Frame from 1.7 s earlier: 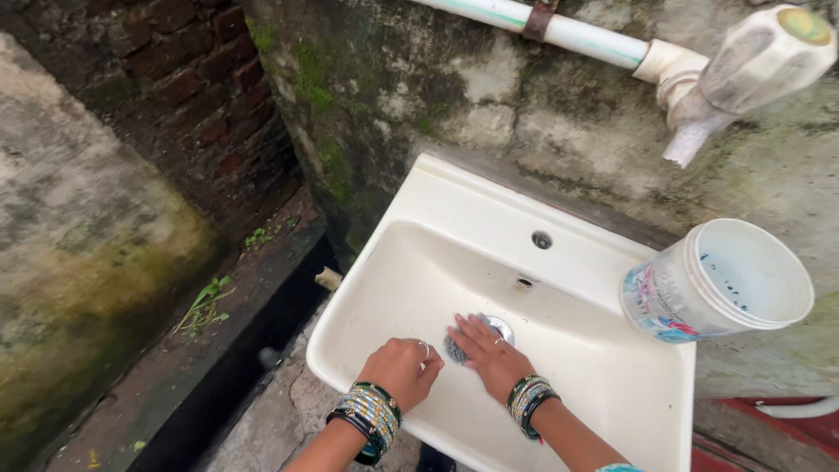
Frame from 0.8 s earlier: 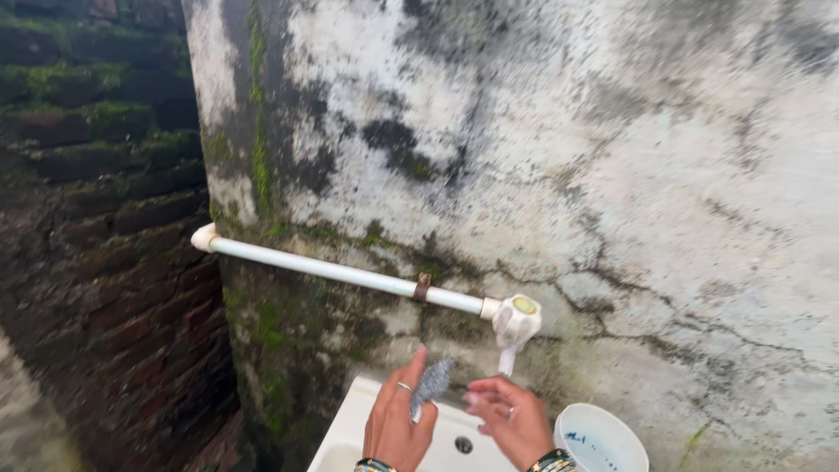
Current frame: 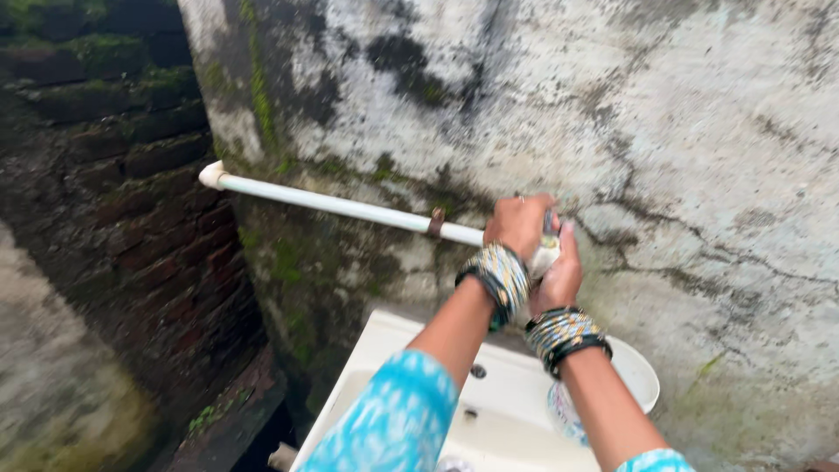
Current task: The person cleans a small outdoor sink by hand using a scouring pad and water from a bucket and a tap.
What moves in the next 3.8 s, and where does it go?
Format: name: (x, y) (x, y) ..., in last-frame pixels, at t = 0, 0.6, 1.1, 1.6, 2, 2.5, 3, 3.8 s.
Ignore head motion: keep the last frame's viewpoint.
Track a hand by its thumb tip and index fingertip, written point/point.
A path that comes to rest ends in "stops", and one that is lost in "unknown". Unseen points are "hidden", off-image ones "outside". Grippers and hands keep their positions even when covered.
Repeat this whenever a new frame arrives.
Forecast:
grey steel scouring pad: (548, 220) (543, 214) (537, 225) (510, 228) (506, 268) (500, 316) (457, 211) (442, 217)
left hand: (550, 198)/(550, 222) (573, 215)/(558, 214) (568, 243)/(564, 226) (508, 198)/(522, 206) (556, 284)/(500, 268) (546, 295)/(523, 298) (472, 212)/(472, 217) (460, 235)/(455, 212)
right hand: (570, 225)/(538, 213) (575, 215)/(540, 210) (561, 220)/(531, 219) (564, 223)/(525, 224) (554, 236)/(519, 241) (538, 238)/(517, 246) (536, 219)/(522, 233) (510, 242)/(506, 235)

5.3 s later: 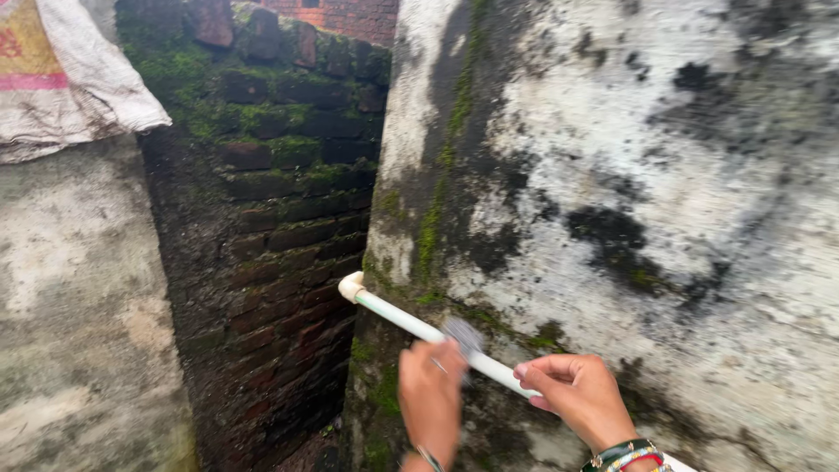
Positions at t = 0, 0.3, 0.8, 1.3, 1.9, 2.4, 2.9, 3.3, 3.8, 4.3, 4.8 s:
grey steel scouring pad: (459, 340) (472, 351) (384, 311) (364, 300) (453, 351) (572, 421) (578, 427) (643, 450) outside outside outside
left hand: (460, 353)/(451, 353) (477, 369)/(476, 350) (380, 310)/(376, 315) (361, 298)/(361, 296) (441, 346)/(441, 358) (567, 427)/(555, 435) (597, 464)/(585, 427) outside/(658, 459) outside outside outside
right hand: (522, 369)/(517, 376) (485, 334)/(477, 340) (422, 322)/(422, 327) (434, 323)/(430, 328) (520, 334)/(520, 335) (576, 369)/(572, 372) (608, 409)/(605, 414) outside outside outside outside

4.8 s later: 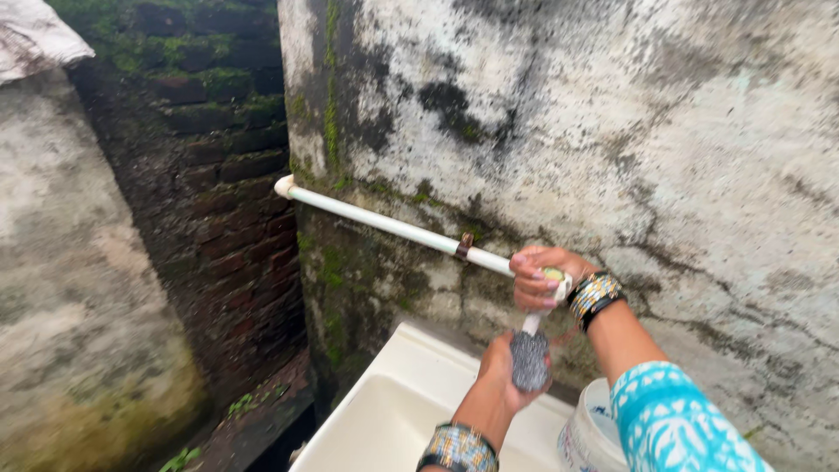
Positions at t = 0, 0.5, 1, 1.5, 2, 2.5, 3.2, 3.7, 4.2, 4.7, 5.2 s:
grey steel scouring pad: (528, 359) (521, 373) (511, 306) (471, 382) (567, 265) (581, 275) (561, 272) (543, 263) (561, 274) (555, 271) (521, 277)
left hand: (512, 333)/(537, 338) (507, 346)/(534, 353) (510, 277)/(521, 286) (491, 350)/(477, 350) (600, 280)/(582, 270) (613, 284)/(591, 283) (589, 249)/(578, 267) (553, 227)/(560, 244) (563, 257)/(569, 254) (587, 271)/(578, 269) (514, 234)/(529, 252)
right hand: (519, 257)/(544, 275) (517, 253)/(532, 275) (572, 266)/(545, 265) (573, 271)/(544, 262) (585, 282)/(553, 269) (604, 286)/(571, 265) (614, 284)/(565, 258) (574, 277)/(557, 255) (558, 284)/(560, 266) (584, 289)/(559, 273) (559, 286)/(561, 269)

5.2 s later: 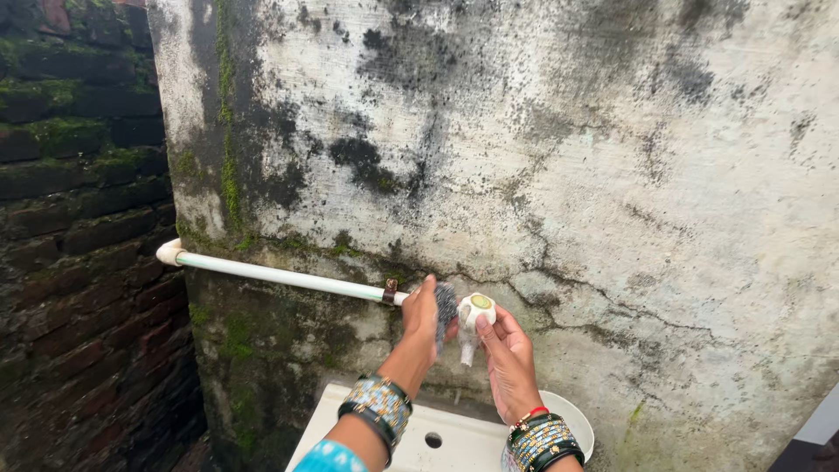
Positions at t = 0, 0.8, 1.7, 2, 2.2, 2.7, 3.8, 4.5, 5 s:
grey steel scouring pad: (444, 311) (460, 398) (476, 366) (496, 353) (458, 396) (419, 411) (443, 441) (402, 461) (420, 429)
left hand: (432, 271)/(447, 286) (429, 334)/(442, 369) (418, 359)/(429, 368) (439, 367)/(450, 375) (438, 360)/(450, 365) (427, 404)/(421, 384) outside/(442, 447) (392, 464)/(395, 439) (334, 455)/(339, 440)
right hand: (484, 314)/(480, 297) (482, 376)/(462, 377) (501, 352)/(481, 352) (514, 343)/(492, 349) (493, 361)/(478, 360) (438, 409)/(427, 410) (482, 427)/(456, 423) (460, 430)/(439, 431) (412, 451)/(418, 435)

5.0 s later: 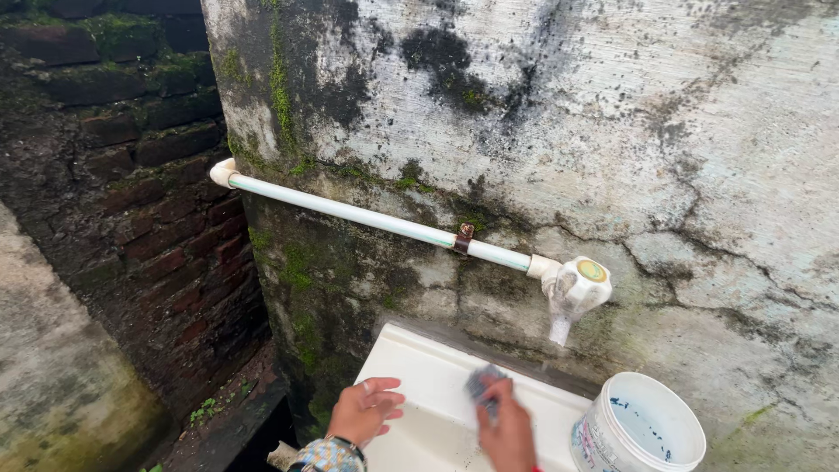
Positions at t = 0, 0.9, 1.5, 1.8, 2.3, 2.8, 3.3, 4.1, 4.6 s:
grey steel scouring pad: (485, 388) (566, 332) (576, 357) (567, 348) (563, 358) (559, 338) (536, 396) (444, 354) (431, 399)
white plastic tap knob: (582, 283) (582, 283) (582, 283) (582, 283) (582, 283) (582, 283) (582, 283) (582, 283) (601, 281)
left hand: (394, 404)/(399, 388) (449, 370)/(462, 371) (427, 391)/(439, 388) (430, 398)/(441, 397) (428, 400)/(440, 397) (427, 412)/(437, 409) (472, 388)/(478, 395) (442, 401)/(438, 380) (627, 286)/(615, 246)
right hand: (475, 409)/(482, 395) (595, 341)/(583, 341) (595, 363)/(583, 360) (589, 356)/(574, 353) (585, 360)/(573, 357) (580, 352)/(556, 351) (564, 406)/(554, 393) (579, 413)/(524, 382) (595, 351)/(548, 331)

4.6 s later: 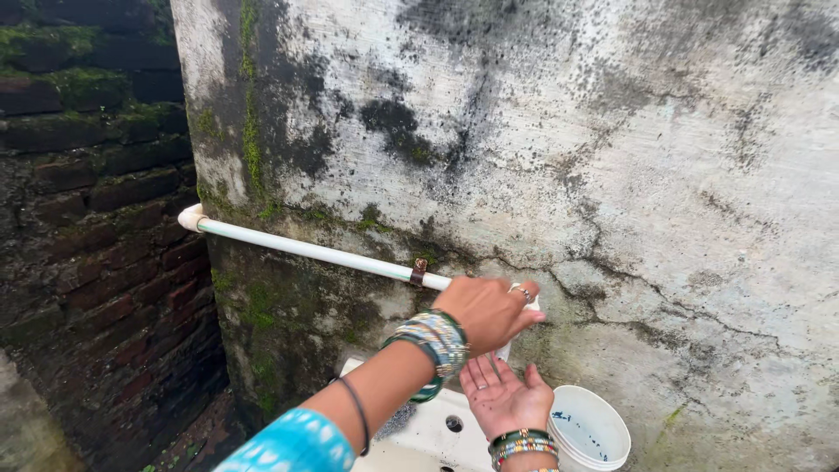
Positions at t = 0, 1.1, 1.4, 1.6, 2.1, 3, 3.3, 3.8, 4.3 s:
grey steel scouring pad: (397, 417) (397, 417) (397, 417) (397, 417) (397, 417) (397, 417) (372, 411) (414, 409) (457, 396)
left hand: (541, 304)/(533, 273) (529, 329)/(519, 291) (478, 357)/(475, 362) (482, 380)/(477, 393) (482, 396)/(483, 379) (493, 379)/(487, 362) (421, 413)/(418, 396) (422, 424)/(416, 410) (455, 370)/(464, 368)
right hand: (532, 369)/(492, 354) (519, 359)/(477, 339) (498, 361)/(476, 350) (480, 382)/(465, 377) (509, 369)/(531, 322) (501, 306)/(531, 300) (507, 339)/(517, 334) (515, 349)/(505, 365) (529, 303)/(545, 282)

